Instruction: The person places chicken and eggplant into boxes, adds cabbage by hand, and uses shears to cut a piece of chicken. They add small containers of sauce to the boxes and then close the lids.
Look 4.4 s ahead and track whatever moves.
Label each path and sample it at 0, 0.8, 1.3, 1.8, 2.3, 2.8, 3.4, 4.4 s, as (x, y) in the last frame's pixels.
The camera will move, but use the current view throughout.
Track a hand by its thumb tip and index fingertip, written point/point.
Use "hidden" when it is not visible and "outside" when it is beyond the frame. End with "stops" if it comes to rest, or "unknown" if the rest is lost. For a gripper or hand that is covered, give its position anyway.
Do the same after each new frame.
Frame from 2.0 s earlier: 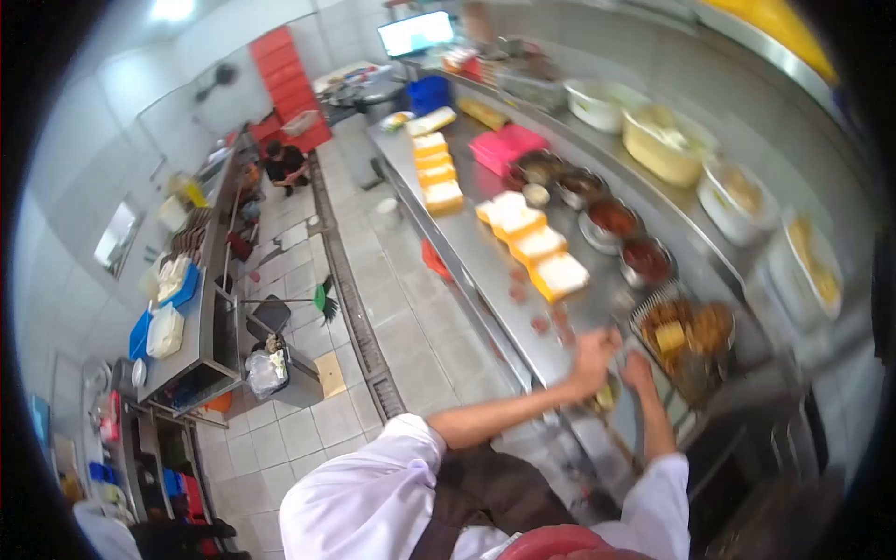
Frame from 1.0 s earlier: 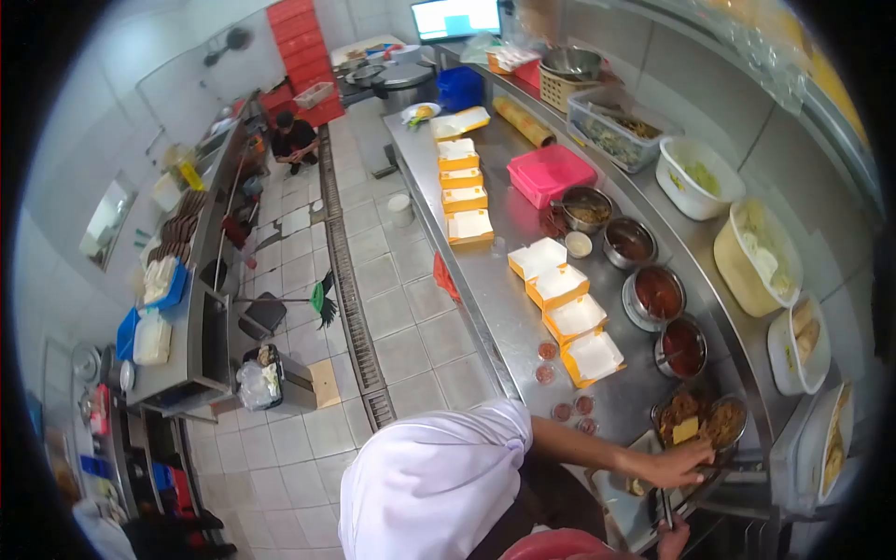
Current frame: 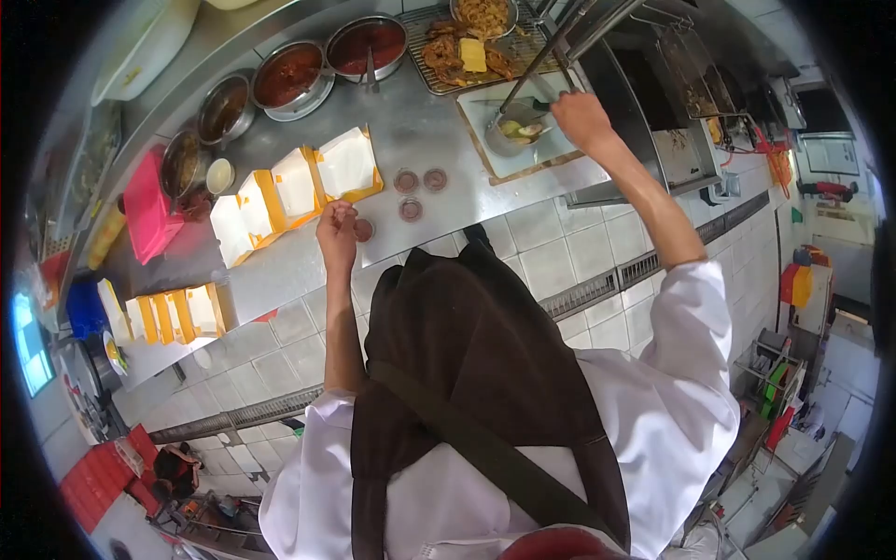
metal tongs: (539, 109) (466, 144) (337, 153) (357, 156) (369, 160) (543, 137) (528, 124) (333, 135)
pale green eggplant piece: hidden (422, 165) (330, 169) (343, 181) (350, 182) stops
left hand: (349, 208)/(349, 201) (339, 226)/(335, 215) (358, 206)/(339, 185) (345, 211)/(333, 199) (360, 206)/(347, 192) (369, 216)/(364, 204) (362, 229)/(358, 221) (346, 255)/(337, 244)
right hand: (562, 109)/(563, 110) (514, 124)/(485, 112) (364, 126)/(361, 124) (384, 131)/(363, 130) (397, 133)/(370, 132) (563, 152)/(565, 138) (539, 120)/(544, 121) (336, 112)/(325, 111)

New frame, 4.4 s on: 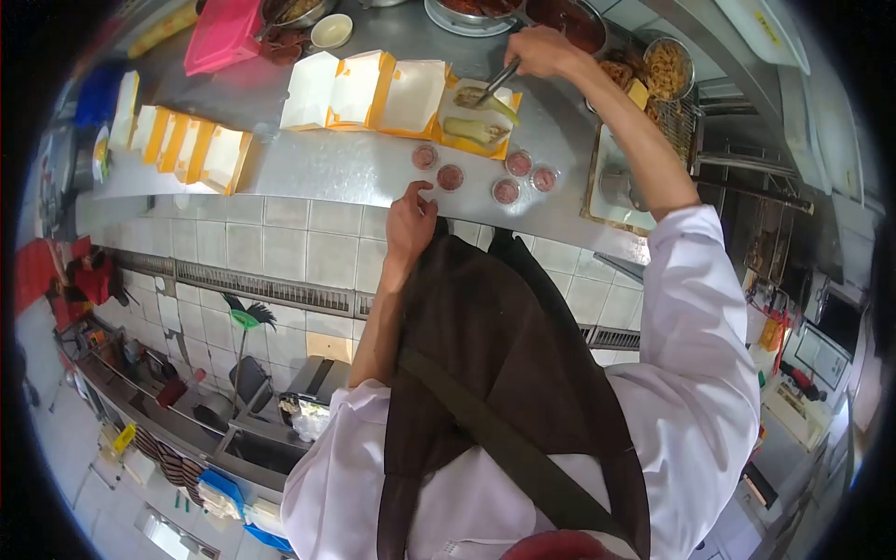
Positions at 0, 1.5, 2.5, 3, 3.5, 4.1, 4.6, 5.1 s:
metal tongs: (498, 80) (628, 212) (686, 221) (512, 100) (512, 106) (530, 103) (518, 111) (685, 235)
pale green eggplant piece: hidden hidden (659, 204) (495, 98) (491, 98) (498, 97) (492, 98) (489, 97)
left hand: (433, 197)/(429, 181) (470, 159)/(471, 145) (449, 154)/(449, 143) (457, 123)/(453, 111) (461, 173)/(460, 161) (466, 178)/(465, 173) (460, 189)/(463, 180) (435, 187)/(430, 167)
right hand: (520, 64)/(507, 53) (649, 226)/(648, 210) (716, 238)/(709, 218) (538, 119)/(539, 108) (542, 125)/(538, 104) (555, 116)/(554, 106) (535, 136)/(537, 113) (685, 256)/(696, 246)

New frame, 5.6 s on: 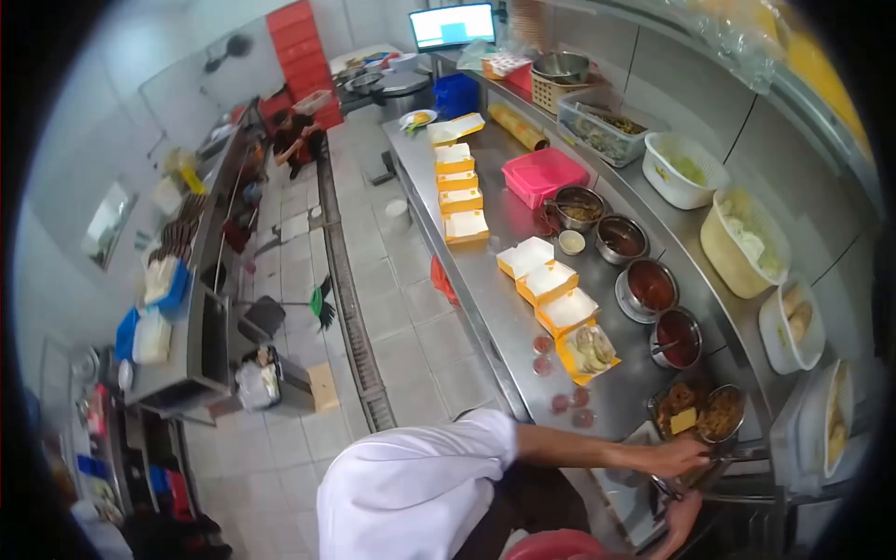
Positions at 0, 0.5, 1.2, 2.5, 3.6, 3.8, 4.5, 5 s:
metal tongs: (669, 489) (520, 485) outside hidden hidden hidden hidden outside
long-handled metal strainer: (566, 483) (488, 494) outside hidden hidden hidden hidden hidden
left hand: (704, 457)/(701, 454) (419, 511)/(429, 518) unknown
right hand: (668, 501)/(674, 483) (551, 487)/(540, 472) outside unknown

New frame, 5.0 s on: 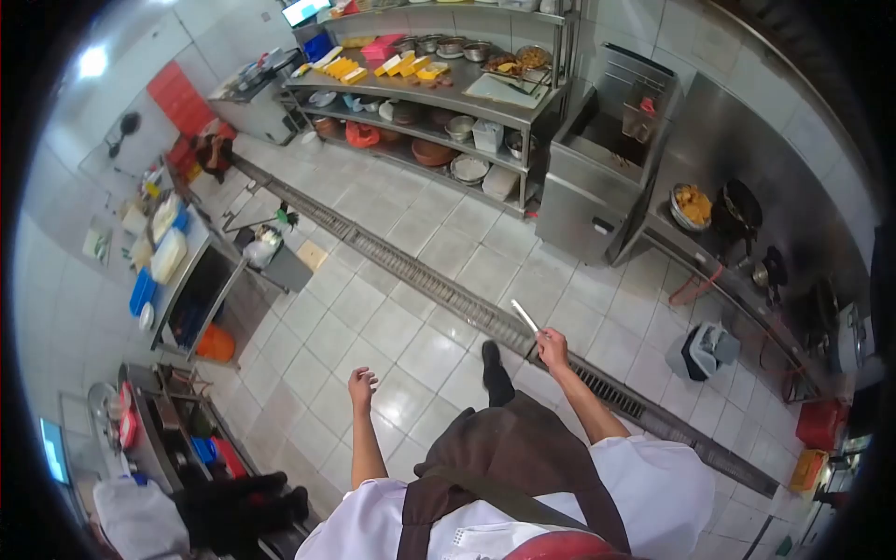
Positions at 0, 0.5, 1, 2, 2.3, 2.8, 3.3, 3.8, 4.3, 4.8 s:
metal tongs: (528, 319) (477, 127) (496, 73) (510, 64) (504, 57) (494, 45) (421, 61) (405, 51) (404, 54) (400, 58)
left hand: (367, 368)/(370, 364) (416, 285)/(417, 292) (368, 116)/(371, 115) (393, 139)/(391, 145) (390, 145)/(389, 149) (366, 133)/(365, 137) (391, 69)/(392, 65) (391, 68)/(391, 76) stops
right hand: (535, 326)/(535, 333) (476, 135)/(476, 140) (496, 86)/(496, 87) (512, 72)/(514, 74) (525, 90)/(529, 92) (505, 59)/(507, 61) (427, 60)/(426, 62) (413, 50)/(413, 52) (410, 54)/(413, 54) (408, 58)/(409, 58)

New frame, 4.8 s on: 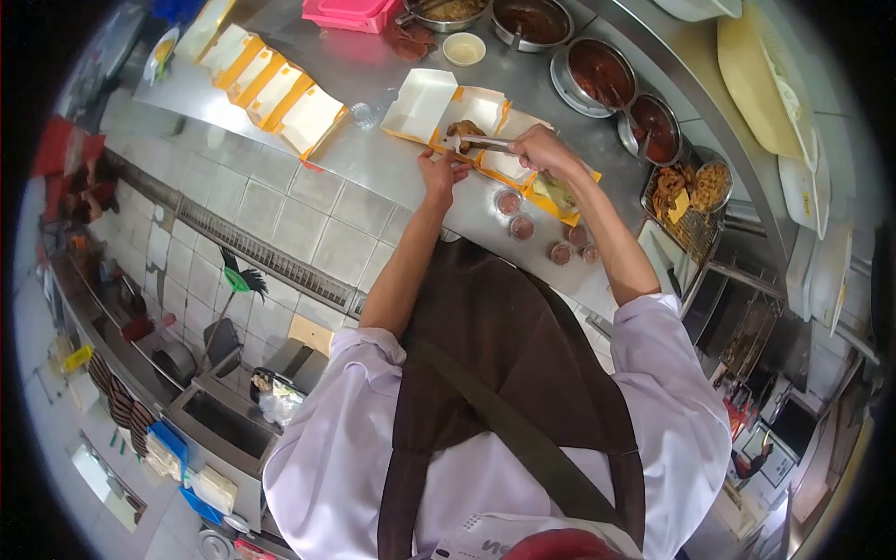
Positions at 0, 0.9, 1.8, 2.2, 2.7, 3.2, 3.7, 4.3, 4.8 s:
metal tongs: (489, 144) (648, 268) stops
large cabbage leaf: hidden (778, 91) (781, 91) (836, 109) (811, 78) (780, 26) (750, 20) (810, 76) hidden
left hand: (452, 144)/(434, 146) (453, 29)/(440, 16) (774, 60)/(779, 54) (789, 83)/(783, 67) unknown
right hand: (510, 142)/(520, 155) (633, 280)/(650, 282) (797, 97)/(803, 86) unknown

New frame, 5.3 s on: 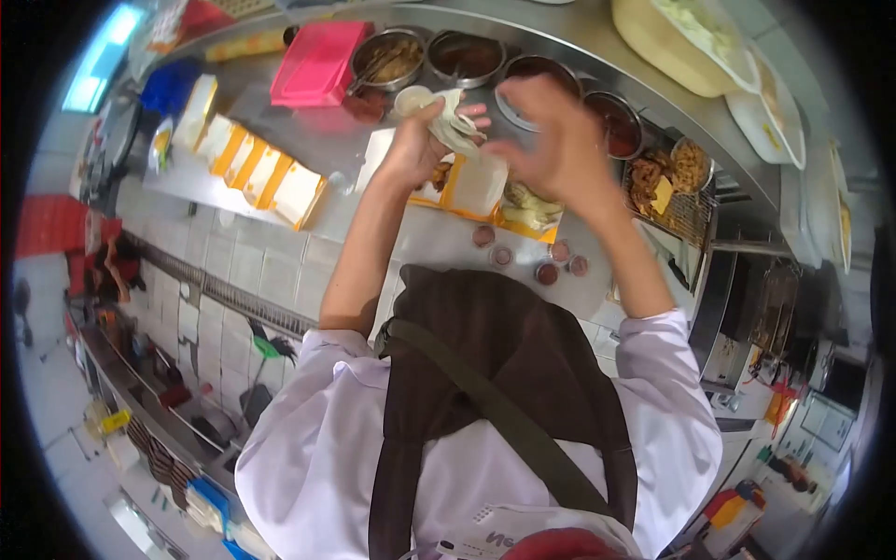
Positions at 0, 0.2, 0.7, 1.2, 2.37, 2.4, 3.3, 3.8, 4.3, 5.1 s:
torn cabbage piece: (454, 123) (435, 149) (429, 141) (427, 145) (434, 150) stops
left hand: (440, 94)/(468, 94) (428, 118)/(445, 119) (418, 139)/(421, 129) (422, 139)/(421, 132) (430, 145)/(417, 139) (430, 145)/(417, 140) (420, 138)/(414, 137) (406, 150)/(395, 143) (370, 141)/(364, 130) (403, 120)/(398, 90)
right hand: (497, 128)/(511, 89) (433, 142)/(433, 124) (435, 130)/(436, 126) (439, 138)/(436, 135) (445, 146)/(436, 137) (444, 146)/(435, 136) outside outside outside (400, 113)/(400, 101)

